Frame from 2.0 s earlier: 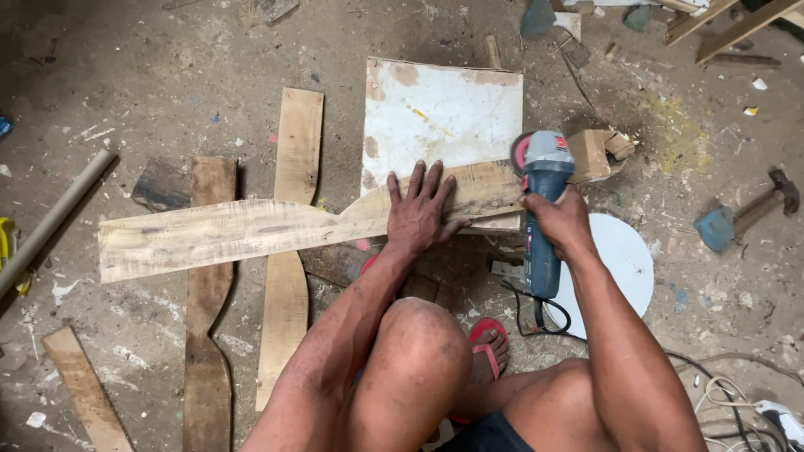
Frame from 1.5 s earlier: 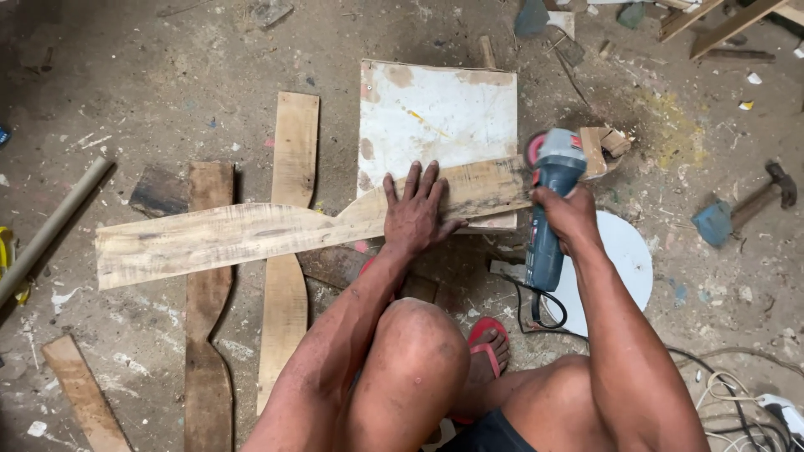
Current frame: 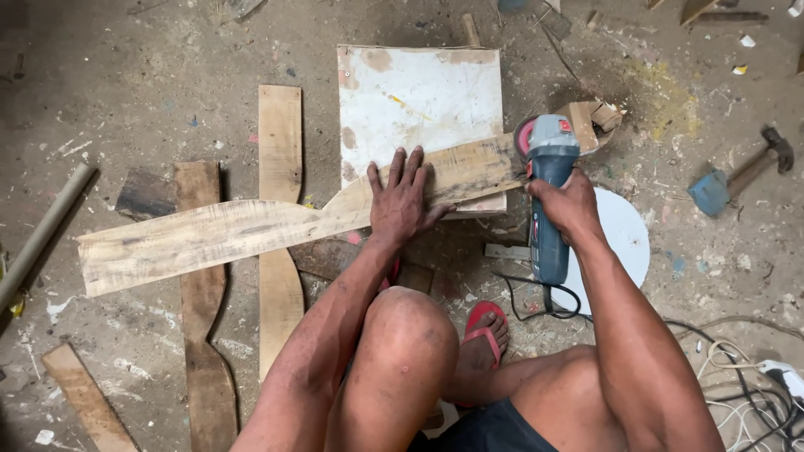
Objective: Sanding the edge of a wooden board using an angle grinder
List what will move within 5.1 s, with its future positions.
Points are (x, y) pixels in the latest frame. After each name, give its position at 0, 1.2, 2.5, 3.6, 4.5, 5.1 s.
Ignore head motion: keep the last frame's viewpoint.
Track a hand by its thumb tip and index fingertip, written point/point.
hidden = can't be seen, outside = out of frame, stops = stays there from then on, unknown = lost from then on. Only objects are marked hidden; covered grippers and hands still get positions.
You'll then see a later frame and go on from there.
blue-grey angle grinder: (550, 182) (555, 205) (570, 217) (562, 197) (530, 197) (553, 173)
right hand: (526, 190)/(545, 185) (536, 217)/(553, 207) (553, 228)/(567, 220) (539, 210)/(557, 202) (512, 209)/(527, 200) (529, 183)/(542, 180)

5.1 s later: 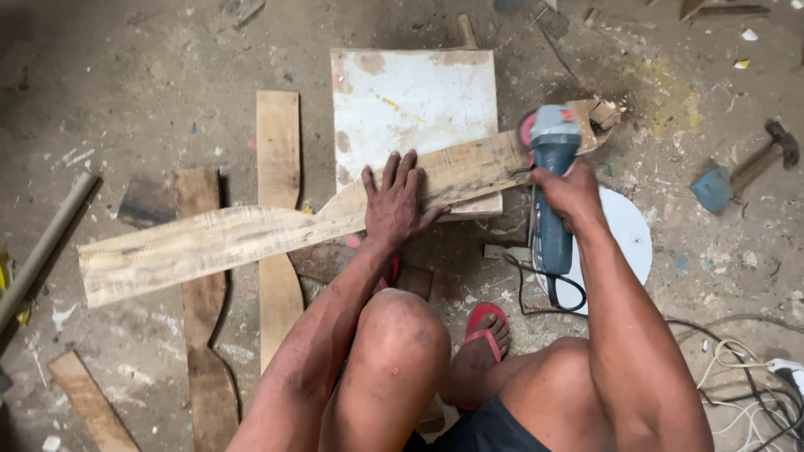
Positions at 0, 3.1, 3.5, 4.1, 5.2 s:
blue-grey angle grinder: (553, 169) hidden (658, 319) (629, 278) (470, 173)
pale notched wooden board with grey stains: (305, 229) (291, 241) stops
brown notched wooden board: (200, 334) (211, 327) (151, 311) (455, 160) (420, 159)
left hand: (443, 209)/(419, 171) (261, 396)/(198, 397) (213, 401)/(137, 392) (374, 221)/(380, 166) (383, 201)/(352, 147)

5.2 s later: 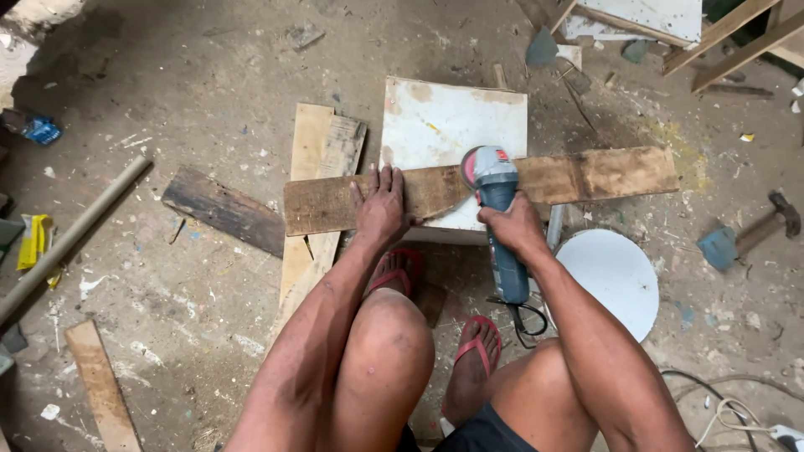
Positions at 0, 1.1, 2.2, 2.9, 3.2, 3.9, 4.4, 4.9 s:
blue-grey angle grinder: (499, 207) (505, 205) (594, 193) (518, 206) (547, 211) (569, 209) (549, 207) (535, 203)
brown notched wooden board: (462, 185) (465, 185) (489, 171) (470, 175) (483, 173) (486, 175) (484, 174) (480, 172)
right hand: (475, 218)/(495, 211) (485, 214)/(501, 208) (571, 193)/(587, 195) (489, 221)/(514, 210) (521, 220)/(532, 222) (544, 213)/(560, 214) (524, 216)/(542, 213) (507, 217)/(528, 208)

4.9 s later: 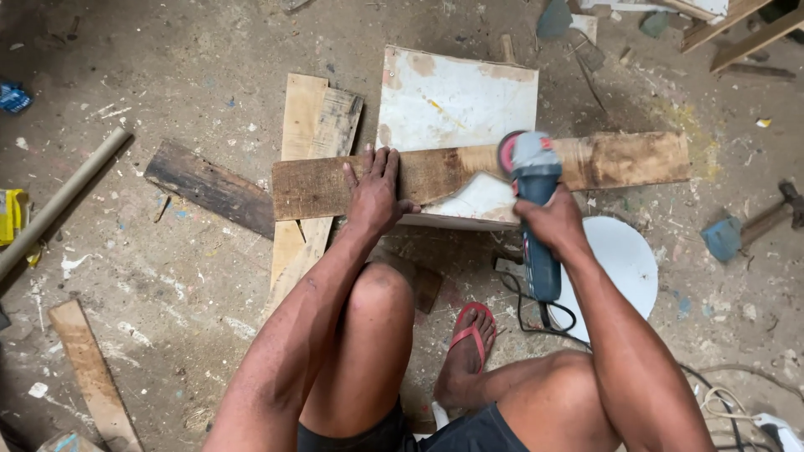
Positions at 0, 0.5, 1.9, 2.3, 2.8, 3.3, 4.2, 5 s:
blue-grey angle grinder: (538, 196) (525, 190) (505, 188) (569, 182) (614, 180) (601, 181) (600, 192) (561, 210)
brown notched wooden board: (481, 159) (480, 163) (462, 170) (489, 162) (488, 161) (484, 162) (485, 159) (492, 159)
right hand: (508, 209)/(530, 199) (498, 200)/(521, 192) (479, 198)/(493, 192) (544, 186)/(555, 188) (593, 183)/(607, 184) (581, 188)/(598, 187) (579, 198)/(588, 199) (532, 216)/(548, 210)

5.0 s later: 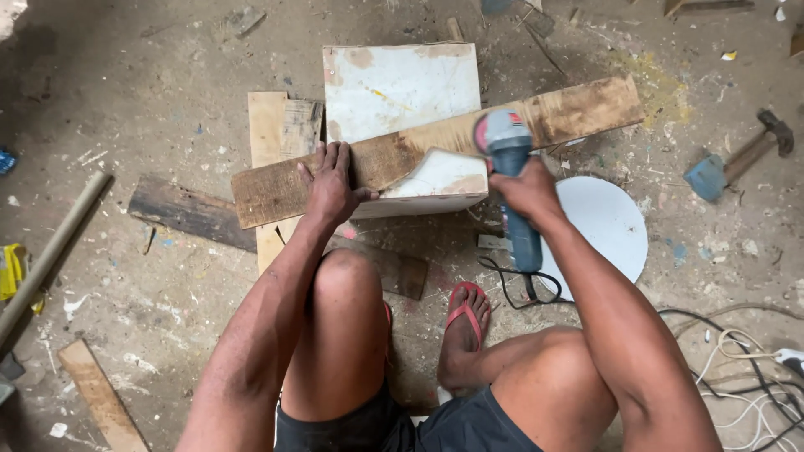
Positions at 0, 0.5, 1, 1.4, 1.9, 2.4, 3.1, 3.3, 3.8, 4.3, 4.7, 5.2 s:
blue-grey angle grinder: (513, 173) (488, 177) (558, 183) (488, 177) (559, 169) (486, 171) (502, 164) (559, 171) (491, 181) (550, 191) (500, 185) (553, 194)
right hand: (485, 183)/(502, 176) (465, 191)/(489, 180) (534, 187)/(548, 184) (469, 188)/(493, 175) (539, 176)/(545, 178) (471, 183)/(493, 166) (475, 183)/(500, 171) (531, 182)/(552, 177) (465, 190)/(495, 182) (527, 202)/(555, 196) (476, 195)/(503, 183) (524, 206)/(549, 199)

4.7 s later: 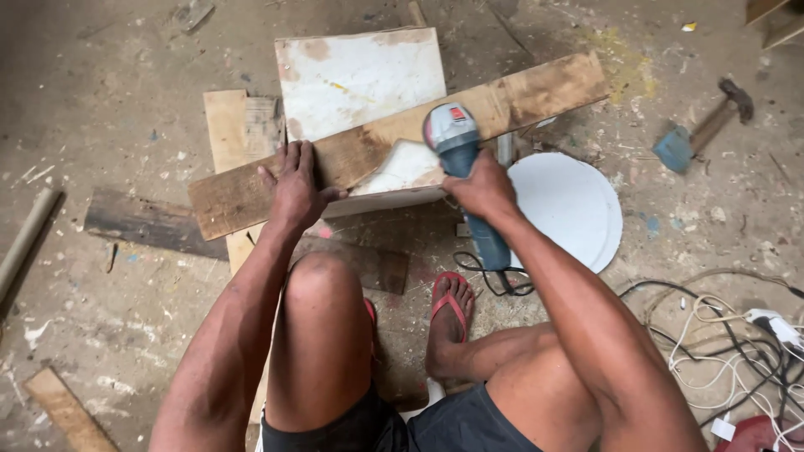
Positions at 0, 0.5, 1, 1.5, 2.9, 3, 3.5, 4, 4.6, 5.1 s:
blue-grey angle grinder: (464, 169) (518, 174) (528, 171) (517, 156) (533, 175) (515, 173) (453, 187) (535, 169) (498, 180) (503, 184)
brown notched wooden board: (404, 127) (400, 128) (396, 126) (397, 127) (342, 156) (339, 157) (359, 154) (360, 154) (353, 158) (352, 160)
left hand: (344, 198)/(307, 144) (344, 195)/(307, 143) (341, 196)/(303, 145) (342, 198)/(303, 147) (328, 184)/(330, 156) (328, 181)/(323, 154) (358, 152)/(343, 134) stops
right hand: (439, 183)/(467, 167) (490, 188)/(514, 179) (504, 184)/(529, 174) (493, 168)/(515, 158) (511, 188)/(528, 176) (497, 190)/(515, 176) (442, 200)/(463, 181) (512, 180)/(537, 173) (471, 195)/(500, 183) (481, 197)/(509, 184)

